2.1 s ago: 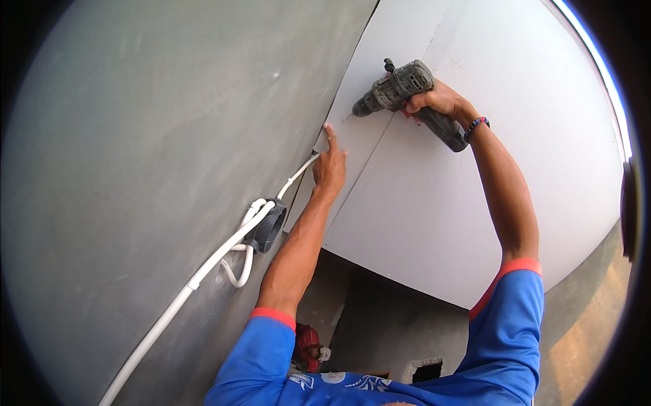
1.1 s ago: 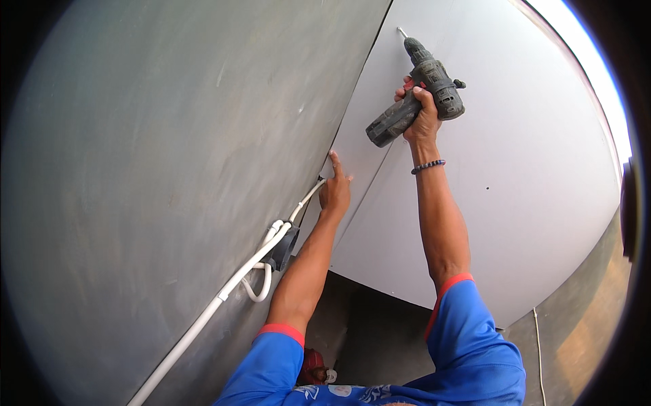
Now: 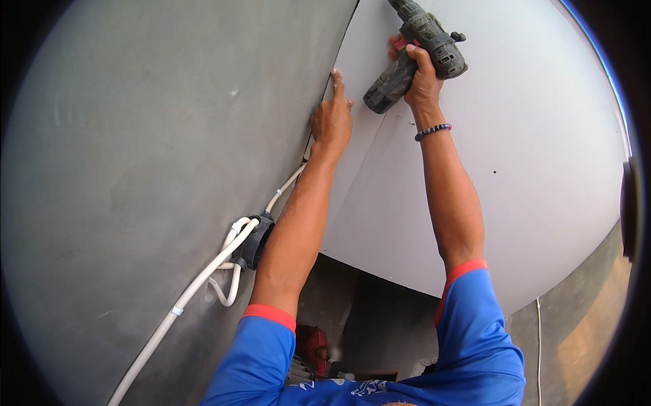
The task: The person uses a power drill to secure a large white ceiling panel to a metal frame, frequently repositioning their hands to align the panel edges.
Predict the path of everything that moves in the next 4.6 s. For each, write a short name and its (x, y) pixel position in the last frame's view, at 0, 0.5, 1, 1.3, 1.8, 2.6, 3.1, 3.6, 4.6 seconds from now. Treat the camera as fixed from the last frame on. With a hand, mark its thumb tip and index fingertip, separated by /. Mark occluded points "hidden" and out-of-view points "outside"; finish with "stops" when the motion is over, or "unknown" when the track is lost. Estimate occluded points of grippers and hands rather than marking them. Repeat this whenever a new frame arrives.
dark cordless power drill: (424, 45) (422, 46) (420, 40) (425, 57) (422, 45) (425, 47) (401, 77) (417, 62) (418, 41)
left hand: (350, 105)/(334, 74) (352, 99)/(330, 69) (356, 83)/(338, 54) (352, 82)/(341, 61) (355, 84)/(343, 53) (352, 112)/(328, 86) (314, 223)/(313, 225) (295, 236)/(300, 241) (349, 103)/(331, 74)

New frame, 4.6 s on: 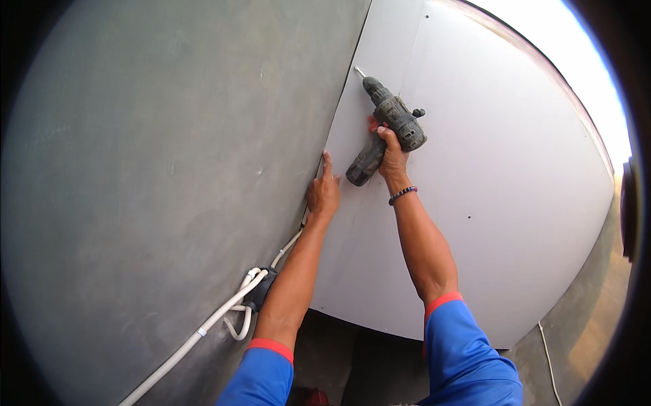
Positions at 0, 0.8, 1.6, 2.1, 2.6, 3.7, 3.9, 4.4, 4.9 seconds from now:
dark cordless power drill: (391, 121) (388, 162) (369, 173) (368, 169) (371, 157) (407, 53) (404, 44) (416, 16) (437, 13)
right hand: (381, 130)/(384, 116) (382, 182)/(384, 150) (362, 187)/(361, 146) (360, 183)/(361, 141) (365, 177)/(370, 133) (392, 61)/(406, 44) (392, 49)/(399, 46) (397, 19)/(403, 15) (418, 11)/(423, 9)

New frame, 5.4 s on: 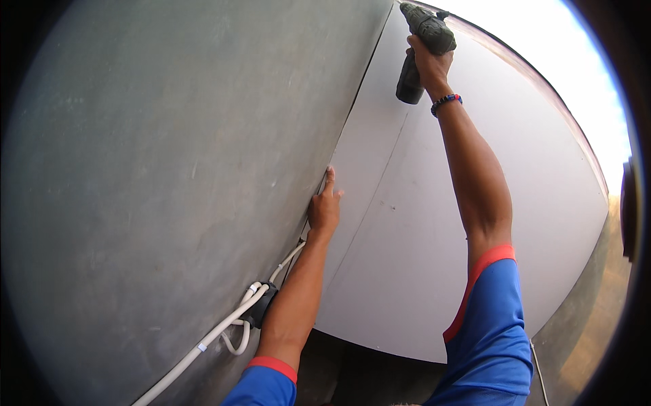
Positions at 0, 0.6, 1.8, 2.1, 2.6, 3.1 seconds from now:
dark cordless power drill: (425, 37) (431, 46) (441, 70) (473, 58) (453, 102) (423, 93)
right hand: (411, 39)/(417, 37) (416, 48)/(422, 44) (416, 31)/(421, 34) (457, 56)/(457, 52) (441, 102)/(442, 98) (413, 87)/(411, 82)

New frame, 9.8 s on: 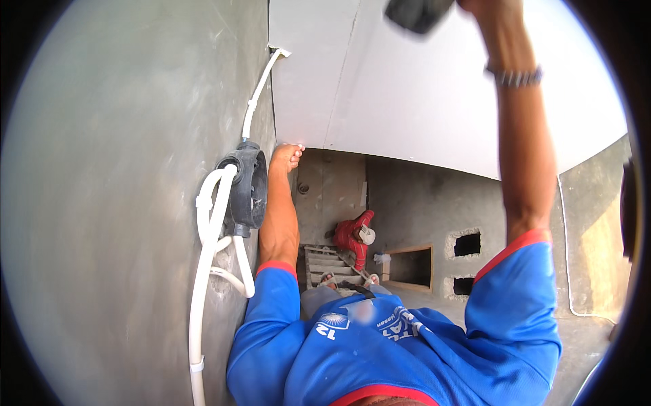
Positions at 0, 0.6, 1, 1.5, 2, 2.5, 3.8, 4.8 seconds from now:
dark cordless power drill: (419, 10) (382, 173) (347, 185) (327, 190) stops
right hand: outside (373, 185)/(368, 171) (347, 203)/(346, 161) (336, 190)/(312, 180) (336, 191)/(312, 181) (337, 191)/(314, 180) (336, 191)/(314, 180) (331, 194)/(311, 176)

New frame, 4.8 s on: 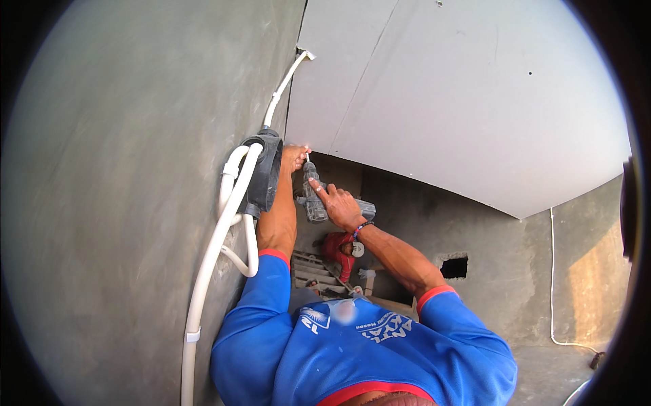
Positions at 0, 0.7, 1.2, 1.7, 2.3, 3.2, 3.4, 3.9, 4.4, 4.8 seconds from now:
dark cordless power drill: (321, 199) (317, 200) (321, 199) (322, 195) (320, 194) (321, 192) (321, 192) (326, 192) (320, 191) (360, 178)
left hand: (305, 146)/(307, 152) (303, 146)/(304, 152) (306, 146)/(308, 152) (305, 145)/(309, 152) (293, 143)/(297, 148) stops
right hand: (328, 200)/(312, 179) (326, 202)/(310, 181) (328, 200)/(314, 179) (330, 196)/(313, 176) (330, 195)/(312, 175) (331, 192)/(313, 171) (330, 192)/(312, 170) (329, 191)/(310, 170) (333, 193)/(312, 168) (348, 192)/(364, 153)

